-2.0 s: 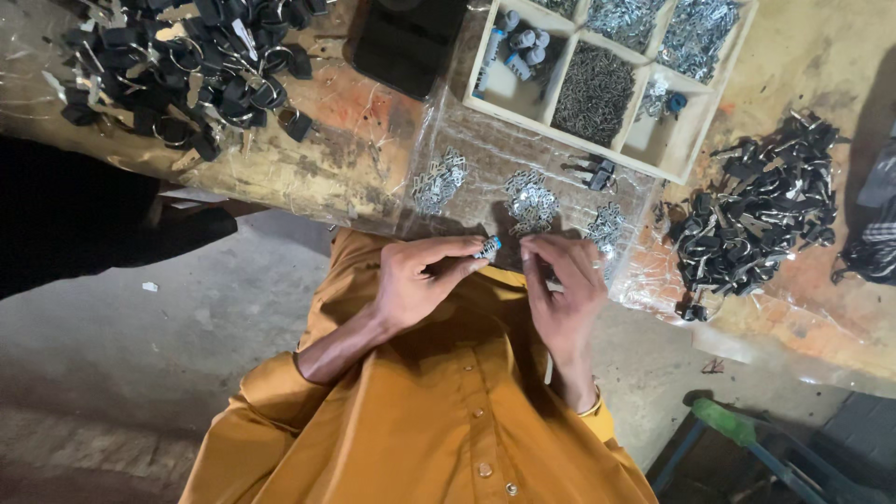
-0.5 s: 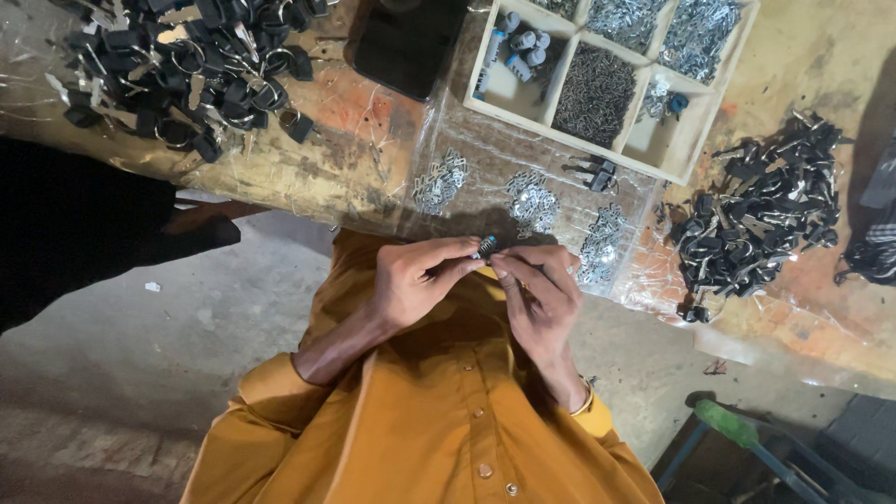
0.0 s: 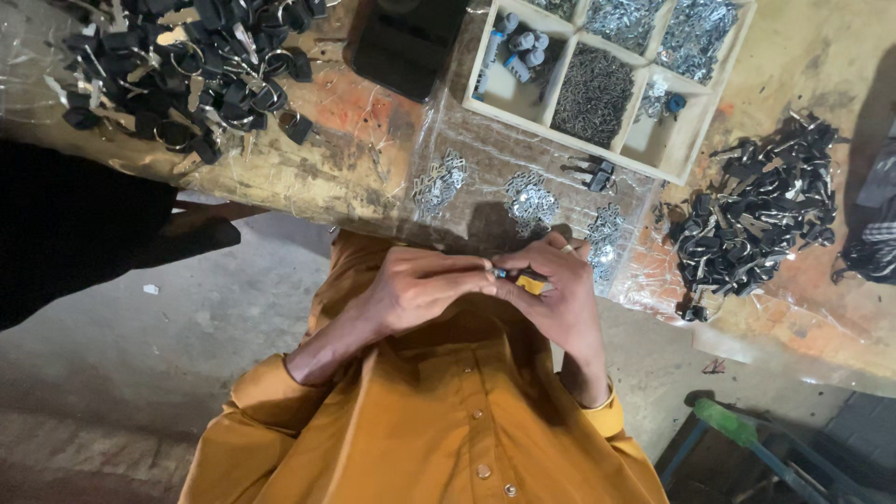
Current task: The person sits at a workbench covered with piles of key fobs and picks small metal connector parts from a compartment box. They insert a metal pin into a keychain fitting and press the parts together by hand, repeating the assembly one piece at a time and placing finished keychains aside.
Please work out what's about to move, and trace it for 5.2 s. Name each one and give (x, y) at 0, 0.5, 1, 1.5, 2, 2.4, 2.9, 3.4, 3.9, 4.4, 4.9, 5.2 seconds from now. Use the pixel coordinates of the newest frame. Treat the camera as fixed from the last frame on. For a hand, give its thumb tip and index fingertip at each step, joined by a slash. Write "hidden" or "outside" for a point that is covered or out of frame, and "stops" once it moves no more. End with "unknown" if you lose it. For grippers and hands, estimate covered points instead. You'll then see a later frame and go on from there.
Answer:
black-headed key set: (594, 174) (601, 199) (532, 263) (532, 262) (521, 274) (528, 271) hidden hidden hidden hidden hidden hidden
black-headed key set: hidden hidden hidden hidden hidden hidden hidden hidden hidden (649, 196) (608, 168) (602, 169)
left hand: (473, 289)/(484, 278) (493, 281)/(497, 260) (494, 272)/(498, 253) (492, 268)/(493, 248) (483, 274)/(484, 255) (492, 280)/(492, 259) (498, 275)/(494, 238) (489, 270)/(488, 242) (497, 273)/(498, 252) (486, 103)/(485, 93) (490, 74)/(493, 68) (492, 76)/(502, 72)
right hand: (487, 286)/(503, 266) (586, 205)/(608, 190) (518, 272)/(523, 254) (523, 271)/(531, 252) (505, 276)/(514, 260) (509, 279)/(513, 257) unknown

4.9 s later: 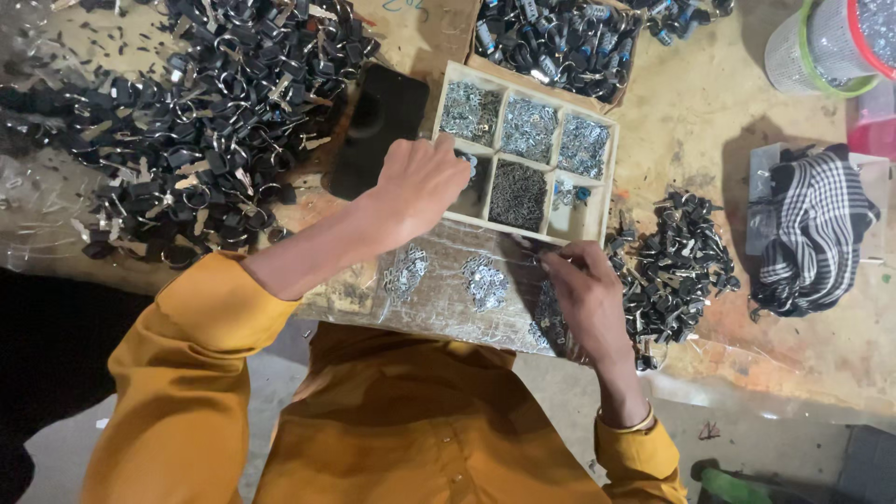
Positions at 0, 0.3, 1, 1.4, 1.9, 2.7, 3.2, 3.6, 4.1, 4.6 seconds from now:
blue-capped metal lock cylinder: hidden (465, 162) (516, 184) (512, 186) (515, 187) (512, 193) (510, 195) stops
left hand: (438, 191)/(439, 186) (439, 192)/(446, 188) (511, 196)/(518, 175) (504, 197)/(511, 175) (506, 200)/(512, 178) (509, 207)/(505, 187) stops
right hand: (550, 270)/(546, 255) (542, 237)/(540, 225) (524, 205)/(534, 193) (524, 204)/(531, 194) (538, 189)/(545, 185) (528, 194)/(527, 186) (522, 197)/(520, 188) (523, 198)/(520, 190) (520, 201)/(518, 191) (520, 206)/(520, 190)

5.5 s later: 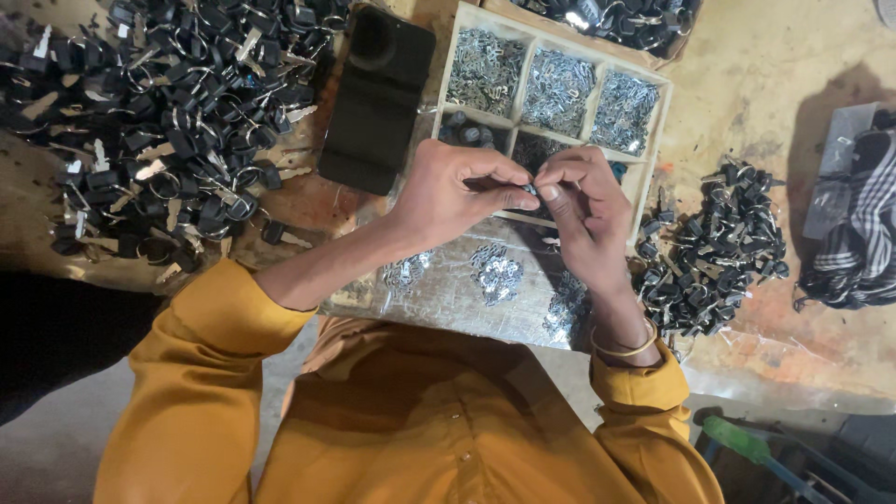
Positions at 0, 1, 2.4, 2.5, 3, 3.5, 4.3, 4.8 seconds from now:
right hand: (543, 186)/(544, 180) (551, 184)/(556, 174) (542, 187)/(539, 166) (541, 190)/(540, 166) (539, 187)/(536, 167) (543, 191)/(547, 174) (545, 185)/(548, 169) (562, 168)/(570, 164)

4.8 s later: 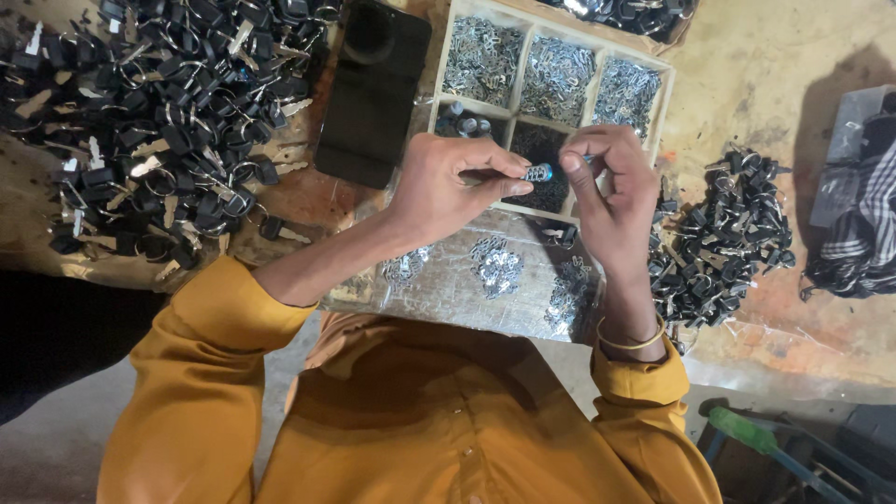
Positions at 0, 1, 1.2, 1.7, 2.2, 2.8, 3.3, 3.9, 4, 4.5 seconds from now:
blue-capped metal lock cylinder: (536, 174) (538, 175) (539, 175) (540, 174) (471, 300) (458, 336) (462, 321) (467, 321) (466, 323) (458, 317)
left hand: (523, 184)/(523, 168) (525, 185)/(524, 171) (525, 186)/(524, 170) (525, 185)/(524, 169) (456, 308)/(450, 298) (449, 346)/(447, 328) (453, 335)/(450, 317) (455, 336)/(455, 320) (454, 336)/(455, 320) (443, 331)/(445, 312)
right hand: (562, 157)/(571, 153) (563, 162)/(562, 152) (554, 183)/(560, 157) (559, 261)/(580, 266) (524, 322)/(560, 290) (511, 347)/(543, 308) (512, 339)/(515, 334) (477, 334)/(486, 324) (479, 336)/(482, 323) (494, 335)/(497, 329)

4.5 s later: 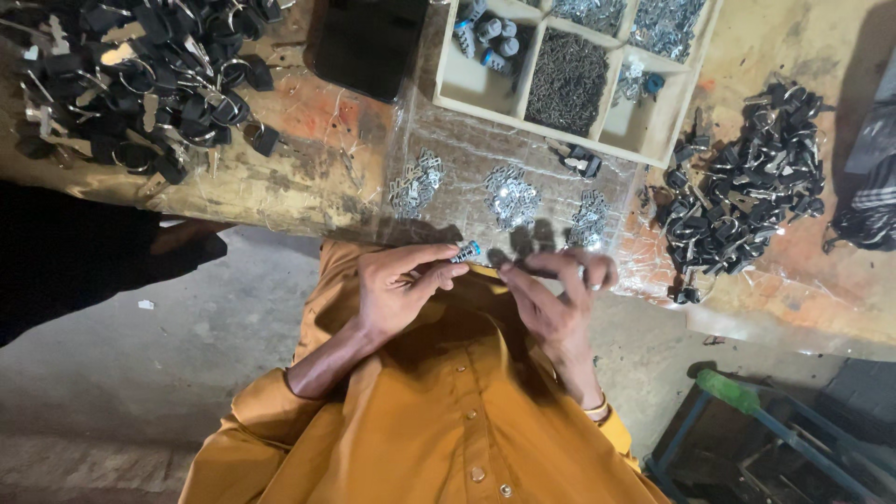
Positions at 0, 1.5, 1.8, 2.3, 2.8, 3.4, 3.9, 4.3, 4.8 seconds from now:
blue-capped metal lock cylinder: (466, 252) (410, 232) (436, 239) (446, 241) (409, 236) (407, 235) (440, 243) (445, 243) (424, 243)
left hand: (451, 267)/(453, 246) (404, 257)/(396, 233) (426, 260)/(422, 235) (435, 260)/(432, 239) (401, 260)/(397, 236) (400, 256)/(394, 234) (429, 264)/(427, 240) (438, 264)/(433, 240) (414, 262)/(411, 240)
right hand: (503, 273)/(508, 264) (450, 263)/(463, 229) (478, 263)/(479, 254) (460, 253)/(481, 232) (436, 258)/(435, 226) (441, 261)/(465, 214) (470, 264)/(475, 258) (459, 257)/(471, 242) (437, 264)/(437, 233)

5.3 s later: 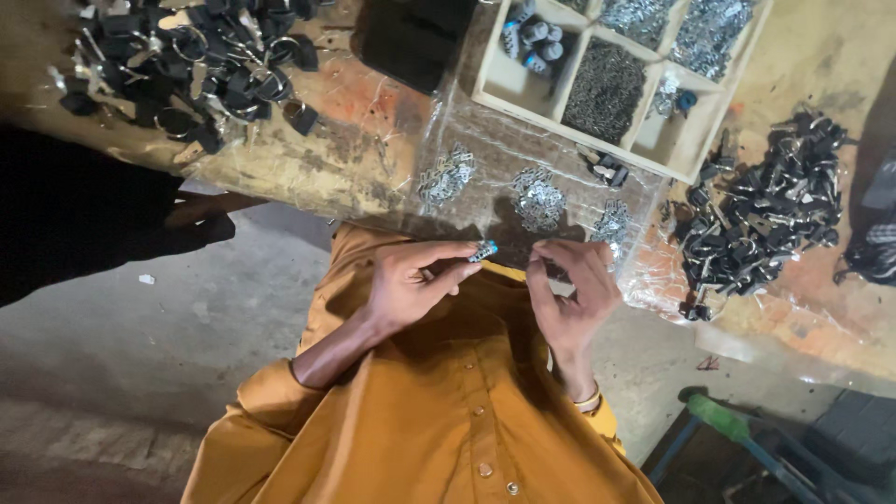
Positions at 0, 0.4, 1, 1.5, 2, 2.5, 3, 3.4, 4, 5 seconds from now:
black-headed key set: (608, 168) (608, 168) (608, 168) (608, 168) (608, 168) (608, 168) (608, 168) (608, 168) (640, 214) (560, 266)
blue-capped metal lock cylinder: (483, 252) (494, 252) (494, 261) (486, 255) (487, 254) (491, 251) (496, 252) (504, 280) (499, 260) (500, 257)
left hand: (469, 270)/(471, 247) (477, 270)/(482, 247) (480, 276)/(482, 256) (473, 273)/(475, 251) (475, 269)/(476, 247) (478, 269)/(477, 248) (479, 267)/(483, 249) (481, 287)/(495, 279) (494, 264)/(506, 247) (498, 260)/(510, 247)
right hand: (531, 258)/(539, 249) (502, 267)/(516, 246) (560, 274)/(582, 263) (528, 285)/(565, 252) (541, 285)/(556, 274) (543, 296)/(547, 284) (503, 268)/(520, 261) (493, 296)/(515, 276) (631, 223)/(661, 222) (538, 270)/(551, 252)

